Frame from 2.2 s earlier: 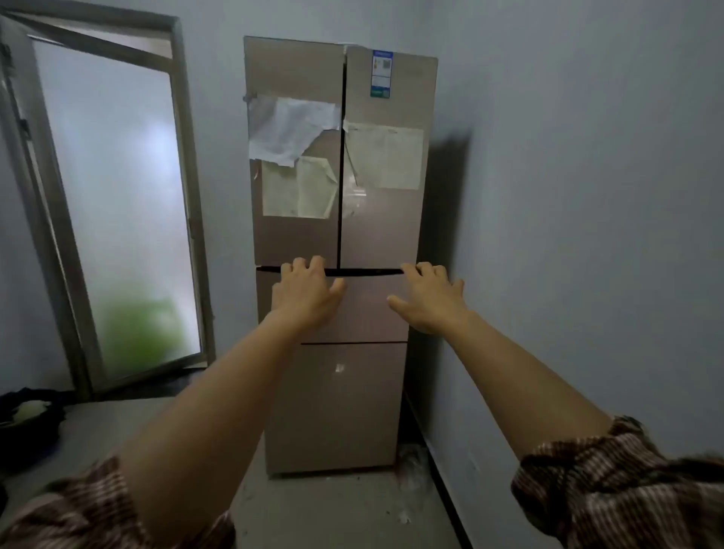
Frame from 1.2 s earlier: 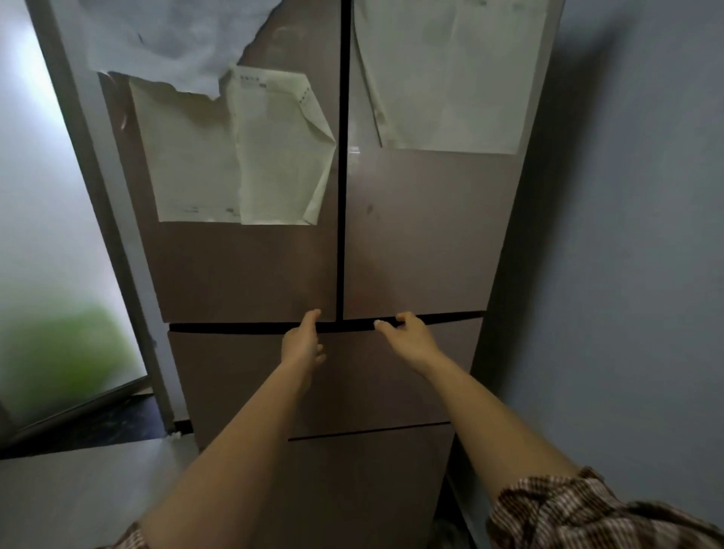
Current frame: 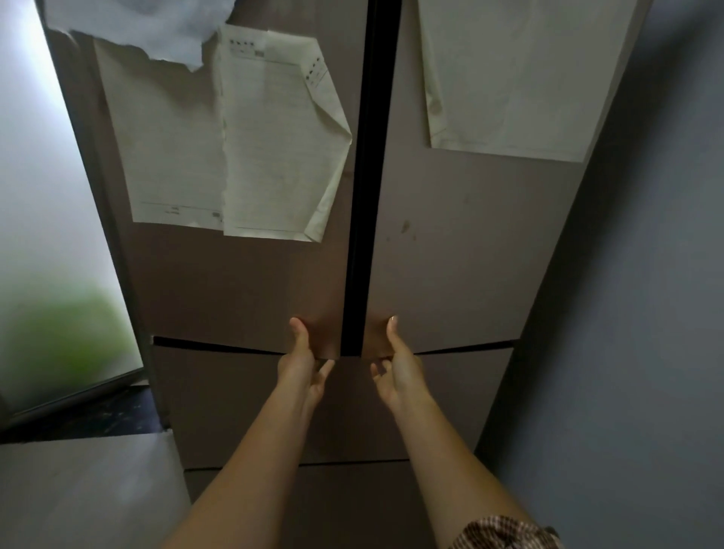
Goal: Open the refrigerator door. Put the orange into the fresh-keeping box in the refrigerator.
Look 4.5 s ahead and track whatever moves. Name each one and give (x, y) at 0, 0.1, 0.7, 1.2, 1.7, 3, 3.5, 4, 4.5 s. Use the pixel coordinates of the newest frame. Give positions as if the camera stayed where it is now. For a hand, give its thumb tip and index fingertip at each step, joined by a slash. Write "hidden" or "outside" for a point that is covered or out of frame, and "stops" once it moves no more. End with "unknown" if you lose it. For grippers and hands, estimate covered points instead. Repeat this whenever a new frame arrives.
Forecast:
left refrigerator door: (232, 170) (243, 175) (223, 181) (205, 189) outside stops
right refrigerator door: (481, 175) (477, 178) (503, 189) (575, 225) outside outside hidden hidden hidden
left hand: (297, 318)/(313, 340) (299, 317)/(315, 339) (293, 327)/(308, 348) (261, 375)/(272, 395) (372, 429)/(346, 344) (132, 469)/(66, 380) unknown
right hand: (385, 318)/(380, 336) (385, 315)/(378, 335) (396, 328)/(388, 349) (485, 374)/(468, 391) (517, 425)/(535, 348) (429, 452)/(449, 376) unknown

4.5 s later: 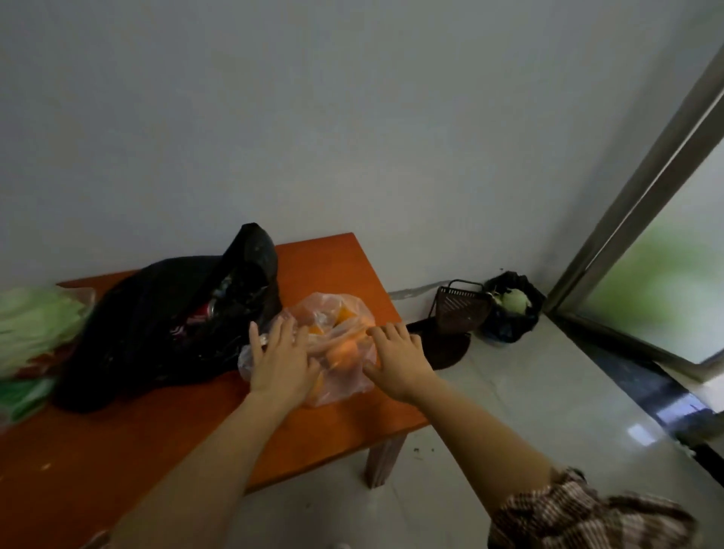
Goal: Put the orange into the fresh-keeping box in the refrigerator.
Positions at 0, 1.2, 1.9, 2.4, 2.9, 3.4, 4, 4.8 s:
orange: (288, 351) (288, 351) (291, 356) (288, 354) (360, 305) outside hidden hidden
orange: (304, 379) (304, 379) (303, 382) (303, 374) (399, 340) outside hidden hidden
left hand: (314, 351)/(305, 319) (303, 373)/(304, 333) (283, 361)/(297, 333) (290, 360)/(292, 329) (367, 311)/(359, 282) outside unknown
right hand: (363, 356)/(366, 327) (323, 333)/(322, 310) (298, 382)/(304, 357) (281, 379)/(305, 349) (372, 353)/(410, 317) outside unknown

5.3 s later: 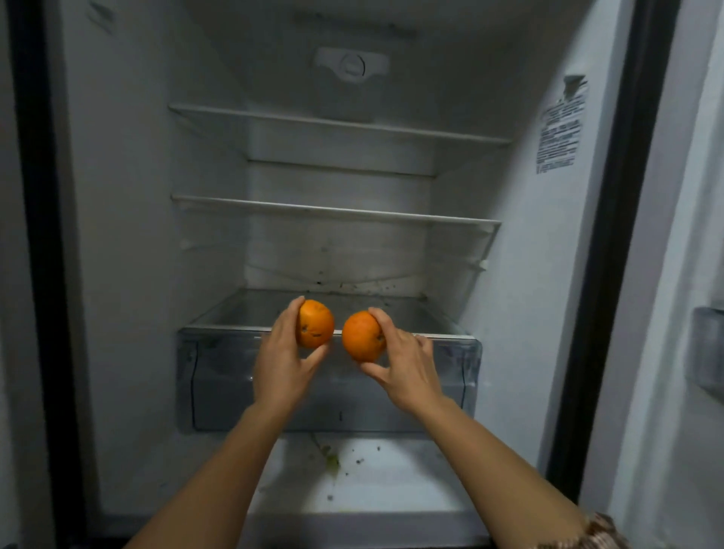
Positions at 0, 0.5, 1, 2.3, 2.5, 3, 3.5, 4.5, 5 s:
clear plastic crisper drawer: (330, 383) (330, 385) (333, 431) (346, 432) stops
orange: (313, 324) (312, 316) (300, 321) (281, 434) stops
orange: (363, 336) (364, 329) (376, 323) (324, 425) stops
left hand: (327, 344)/(301, 298) (331, 331)/(301, 291) (323, 339)/(293, 302) (295, 322)/(288, 327) (284, 327)/(281, 325) unknown
right hand: (359, 358)/(373, 303) (347, 351)/(370, 299) (348, 348)/(379, 298) (323, 349)/(328, 339) (331, 343)/(334, 324) outside unknown

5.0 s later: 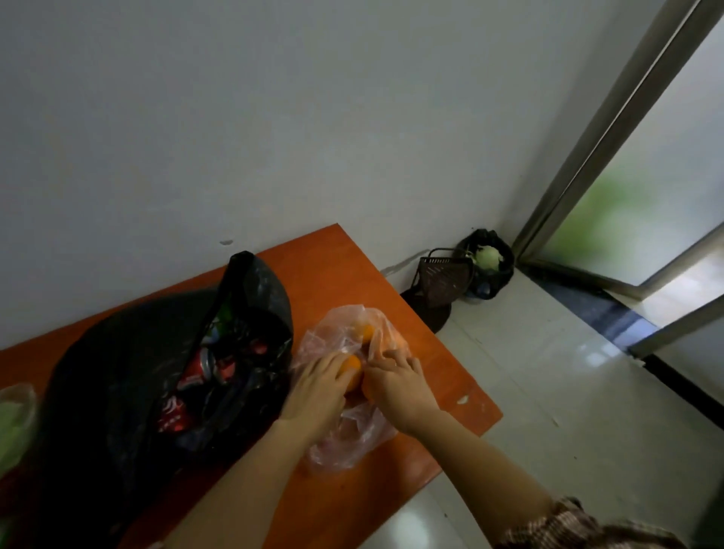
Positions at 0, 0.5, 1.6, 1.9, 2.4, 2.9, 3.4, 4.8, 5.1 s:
orange: (348, 370) (353, 373) (345, 384) (375, 336) outside hidden hidden hidden hidden
orange: (369, 385) (380, 381) (381, 381) (430, 351) outside hidden hidden hidden hidden
left hand: (338, 409)/(356, 377) (351, 386)/(362, 349) (362, 403)/(346, 358) (393, 359)/(376, 298) outside unknown
right hand: (371, 377)/(357, 359) (369, 422)/(389, 373) (366, 397)/(388, 352) (403, 370)/(433, 326) outside unknown

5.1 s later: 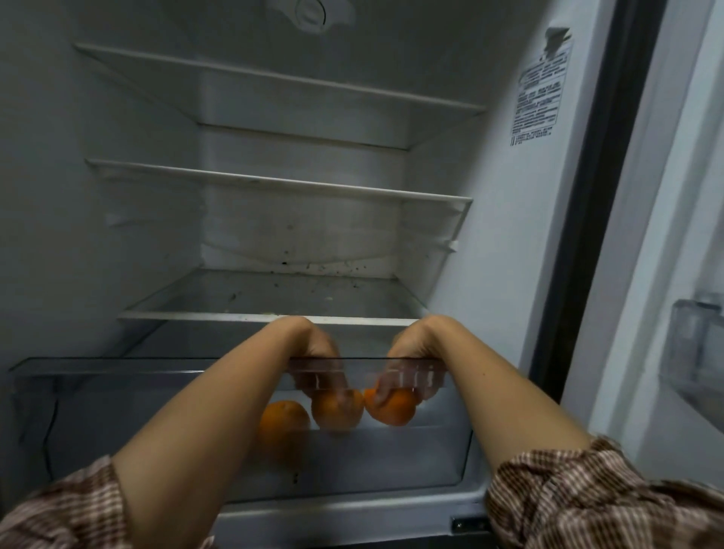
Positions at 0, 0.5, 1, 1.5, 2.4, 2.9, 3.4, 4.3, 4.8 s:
orange: (337, 408) (336, 434) stops
orange: (390, 402) (386, 434) stops
left hand: (343, 395)/(334, 387) (339, 368)/(337, 366) (247, 336)/(247, 319) unknown
right hand: (377, 397)/(406, 395) (379, 389)/(382, 396) (300, 346)/(303, 331) unknown

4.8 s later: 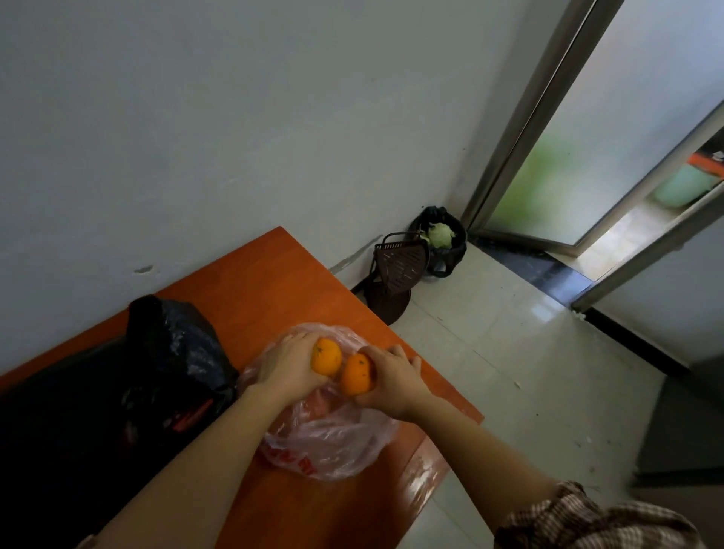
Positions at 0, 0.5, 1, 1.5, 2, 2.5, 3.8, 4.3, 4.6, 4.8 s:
orange: (325, 357) (411, 361) outside hidden hidden hidden outside outside stops
orange: (356, 375) (465, 381) outside hidden hidden hidden outside outside hidden hidden
left hand: (333, 376)/(338, 334) (423, 381)/(393, 318) outside unknown
right hand: (350, 392)/(355, 352) (450, 413)/(465, 341) outside unknown

